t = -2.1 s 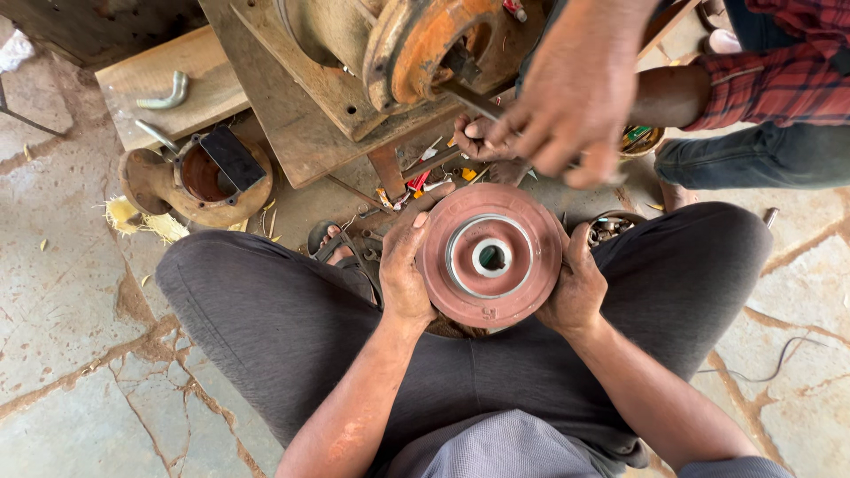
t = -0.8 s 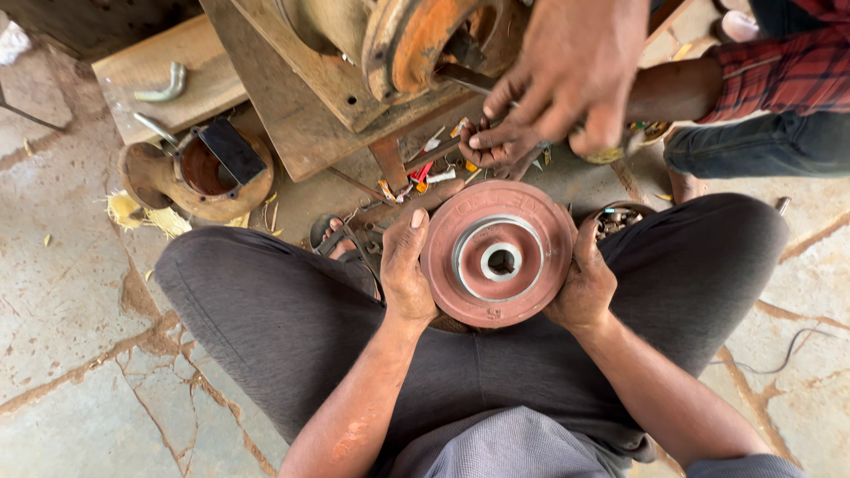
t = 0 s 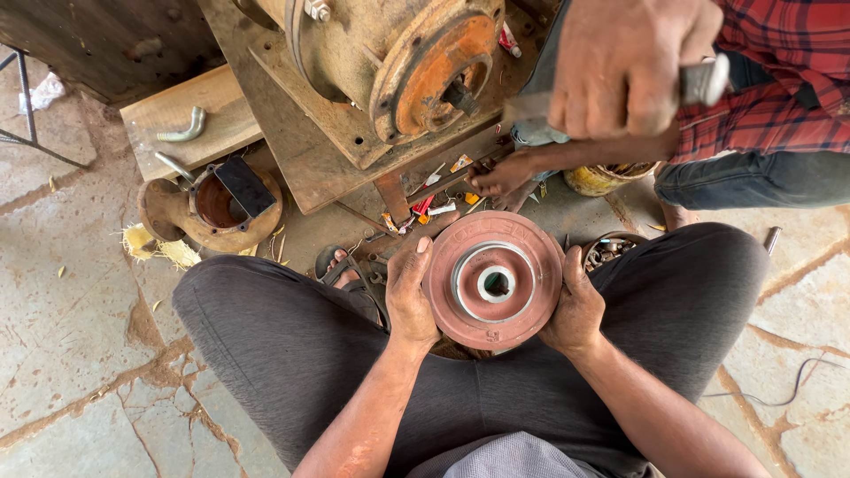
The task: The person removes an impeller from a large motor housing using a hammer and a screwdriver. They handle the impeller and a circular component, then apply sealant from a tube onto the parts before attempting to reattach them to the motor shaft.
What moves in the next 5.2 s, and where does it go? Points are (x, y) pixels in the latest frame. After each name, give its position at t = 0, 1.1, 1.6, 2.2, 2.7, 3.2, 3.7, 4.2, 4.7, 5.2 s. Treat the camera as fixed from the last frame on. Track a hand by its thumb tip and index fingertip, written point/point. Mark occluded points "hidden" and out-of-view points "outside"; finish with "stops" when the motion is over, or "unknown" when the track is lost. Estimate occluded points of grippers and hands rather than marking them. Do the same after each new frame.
left hand: (421, 247)/(450, 225) (421, 249)/(452, 229) (423, 243)/(452, 226) (427, 251)/(443, 236) (424, 254)/(433, 241) (424, 252)/(435, 239) (425, 251)/(449, 230) stops

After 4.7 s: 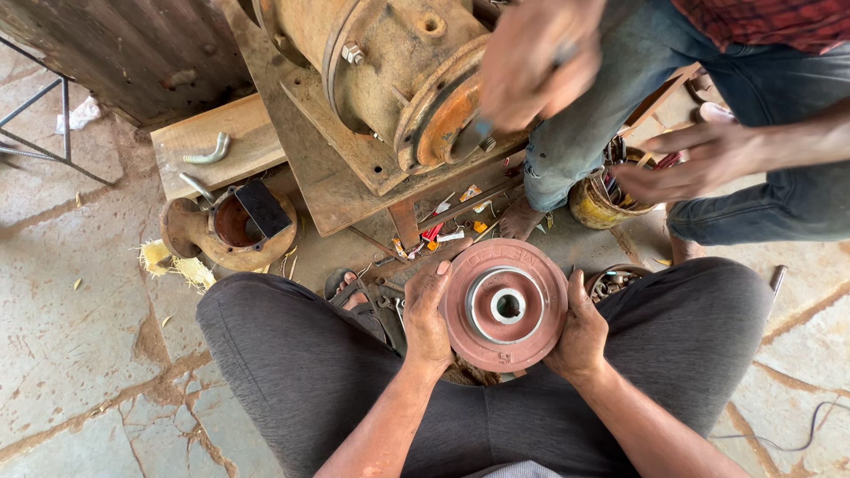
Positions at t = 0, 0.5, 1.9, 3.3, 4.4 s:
reddish-brown round impeller: (506, 305) (513, 305) (505, 294) (495, 291) (498, 286)

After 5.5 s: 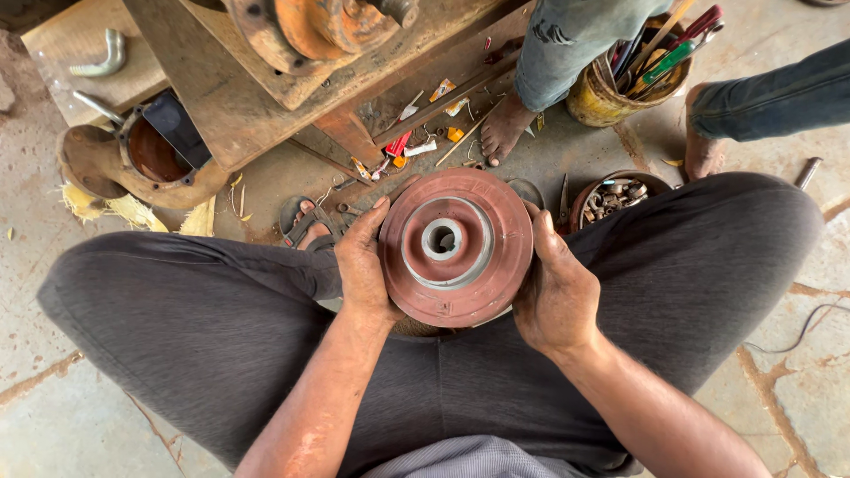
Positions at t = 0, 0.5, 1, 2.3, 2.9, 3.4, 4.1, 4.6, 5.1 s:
reddish-brown round impeller: (453, 246) (504, 223) (565, 191) (422, 198) (416, 206) stops
green-handled screwdriver with yellow shaft: (656, 41) (656, 41) (656, 41) (656, 41) (656, 41) (656, 41) (656, 41) (653, 20) outside
left hand: (377, 203)/(414, 188) (415, 211)/(441, 210) (458, 209)/(466, 217) (204, 166)/(217, 133) (262, 149)/(282, 129) (393, 131)/(406, 127) outside outside outside
right hand: (552, 214)/(495, 198) (520, 228)/(512, 204) (522, 236)/(530, 199) (458, 213)/(474, 198) (462, 232)/(458, 209) (462, 248)/(456, 232) (607, 94)/(610, 81) (639, 76)/(643, 69) outside

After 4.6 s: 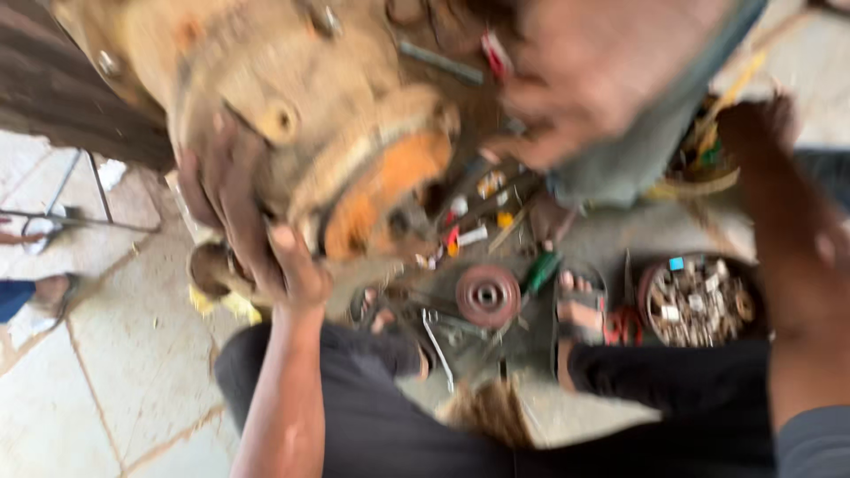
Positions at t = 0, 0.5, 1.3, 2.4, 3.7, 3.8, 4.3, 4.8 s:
green-handled screwdriver with yellow shaft: (724, 104) (795, 200) (597, 359) (529, 381) (496, 324) (490, 318) (503, 333) (482, 314)
left hand: (271, 228)/(249, 142) (296, 248)/(308, 168) (282, 216)/(289, 149) (292, 219)/(299, 158) (275, 224)/(255, 149) (272, 224)/(256, 149) (282, 233)/(273, 159) (253, 190)/(240, 145)
right hand: (737, 121)/(742, 111) (631, 92)/(620, 67) (610, 397)/(593, 382) (541, 420)/(550, 366) (516, 383)/(513, 318) (506, 384)/(502, 324) (515, 384)/(503, 322) (504, 369)/(501, 311)

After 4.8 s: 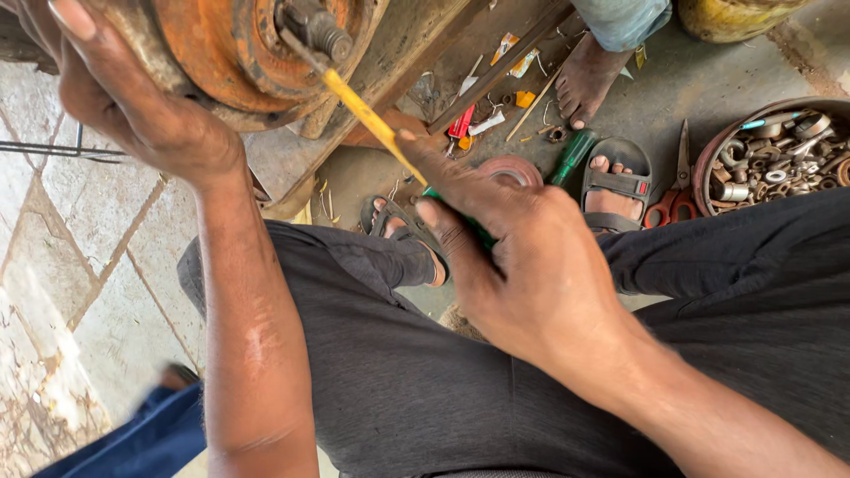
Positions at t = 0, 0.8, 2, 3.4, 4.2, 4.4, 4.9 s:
green-handled screwdriver with yellow shaft: (409, 163) (403, 149) (429, 174) (389, 161) (394, 162) (396, 170) (380, 187)
left hand: (100, 55)/outside (91, 58)/outside (94, 36)/(118, 50) (322, 159)/(382, 134) (352, 127)/(393, 141) (351, 120)/(395, 139) (316, 142)/(376, 181)
right hand: (425, 213)/(407, 134) (429, 206)/(404, 118) (451, 221)/(426, 144) (432, 138)/(395, 186) (442, 134)/(410, 196) (443, 164)/(393, 191) (426, 206)/(422, 218)

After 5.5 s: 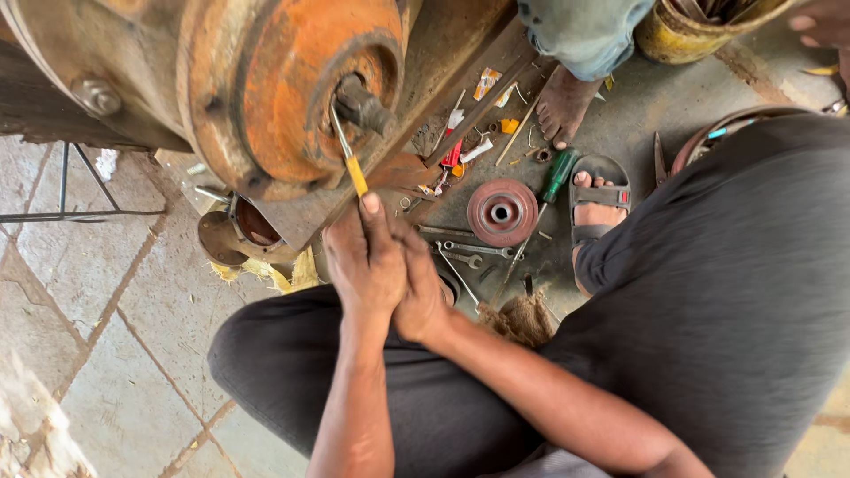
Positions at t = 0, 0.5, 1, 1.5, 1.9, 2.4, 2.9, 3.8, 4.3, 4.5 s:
green-handled screwdriver with yellow shaft: (371, 210) (341, 200) (358, 231) (379, 228) (384, 220) (368, 261) (373, 218) (344, 232) (354, 213) (362, 200)
left hand: (372, 195)/(381, 224) (358, 199)/(347, 231) (362, 161)/(371, 220) (362, 163)/(378, 207) (366, 157)/(387, 203) (350, 210)/(371, 257) (354, 197)/(392, 215) (346, 219)/(356, 255) (361, 196)/(366, 238) (367, 180)/(366, 227)
right hand: (390, 250)/(365, 229) (360, 291)/(360, 256) (389, 249)/(356, 290) (413, 227)/(385, 296) (416, 220)/(398, 285) (385, 274)/(378, 332) (382, 239)/(377, 233) (352, 291)/(334, 268) (368, 268)/(366, 233) (399, 262)/(370, 293)

